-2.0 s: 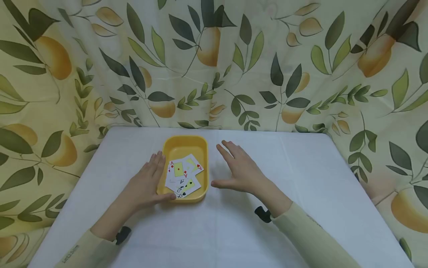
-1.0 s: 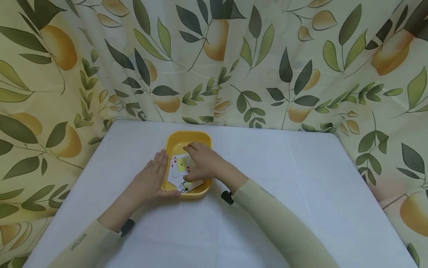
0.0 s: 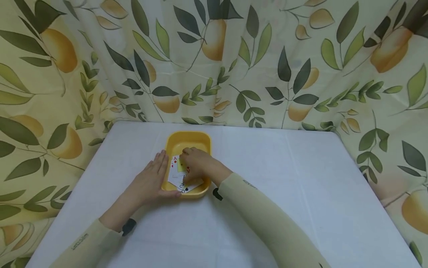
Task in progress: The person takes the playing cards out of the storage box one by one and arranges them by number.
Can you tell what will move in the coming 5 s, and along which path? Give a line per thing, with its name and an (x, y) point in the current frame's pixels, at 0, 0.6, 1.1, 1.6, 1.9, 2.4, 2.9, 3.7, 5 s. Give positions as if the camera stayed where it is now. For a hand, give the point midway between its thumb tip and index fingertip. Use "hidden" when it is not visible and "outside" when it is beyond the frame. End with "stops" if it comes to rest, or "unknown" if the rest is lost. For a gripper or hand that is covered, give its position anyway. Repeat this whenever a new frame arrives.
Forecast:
ace of diamonds card: (181, 165) (181, 168) (180, 168) (181, 169) (185, 164) (197, 157) (216, 153) (233, 151) (232, 148)
right hand: (189, 170) (189, 171) (188, 173) (187, 170) (189, 165) (202, 158) (220, 154) (237, 152) (236, 149)

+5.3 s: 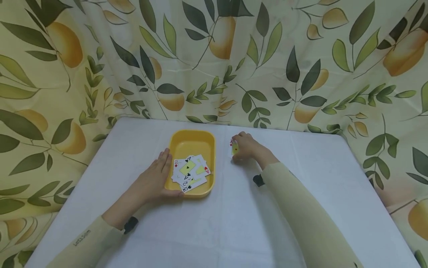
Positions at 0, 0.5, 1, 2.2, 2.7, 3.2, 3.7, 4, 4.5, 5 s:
ace of clubs card: (188, 167) (188, 167) (188, 167) (187, 169) (187, 168) (194, 160) (223, 153) (232, 153) (243, 152) (248, 153)
right hand: (239, 148) (230, 146) (204, 154) (194, 170) (193, 168) (200, 160) (227, 153) (236, 153) (248, 152) (254, 153)

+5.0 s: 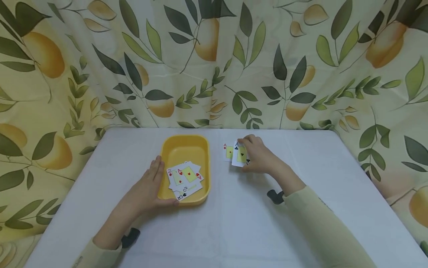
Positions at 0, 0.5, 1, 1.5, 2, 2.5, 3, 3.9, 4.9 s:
right hand: (247, 154) (251, 153) (253, 154) (254, 153) (254, 152) (233, 152) (207, 162) (194, 176) (188, 177)

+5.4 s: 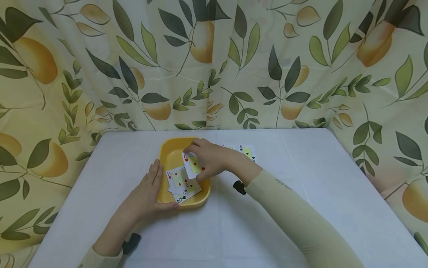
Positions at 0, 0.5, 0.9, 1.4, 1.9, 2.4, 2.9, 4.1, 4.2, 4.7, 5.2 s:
ace of hearts card: (194, 165) (213, 157) (227, 154) (243, 151) (256, 149) (267, 150) (268, 152) stops
right hand: (197, 166) (216, 158) (232, 154) (248, 151) (260, 148) (270, 150) (272, 152) (266, 152) (264, 151) (233, 152) (200, 166)

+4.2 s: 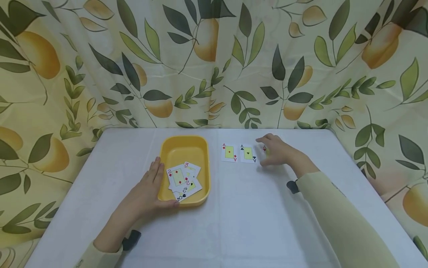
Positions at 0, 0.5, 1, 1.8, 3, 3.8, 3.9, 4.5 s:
queen of diamonds card: (179, 177) (179, 177) (179, 177) (177, 178) (178, 180) (182, 176) (185, 173) (201, 166)
right hand: (265, 151) (234, 152) (201, 164) (182, 179) (181, 184) (185, 176) (187, 174) (203, 164)

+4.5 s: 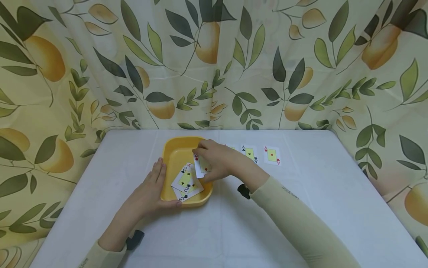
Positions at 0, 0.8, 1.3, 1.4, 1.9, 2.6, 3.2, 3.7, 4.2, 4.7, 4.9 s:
queen of diamonds card: (203, 166) (224, 163) (231, 167) (232, 167) (233, 173) stops
right hand: (205, 165) (225, 163) (234, 166) (235, 167) (235, 172) (235, 174) (233, 168) (211, 166) (194, 180) (192, 187) (192, 184)

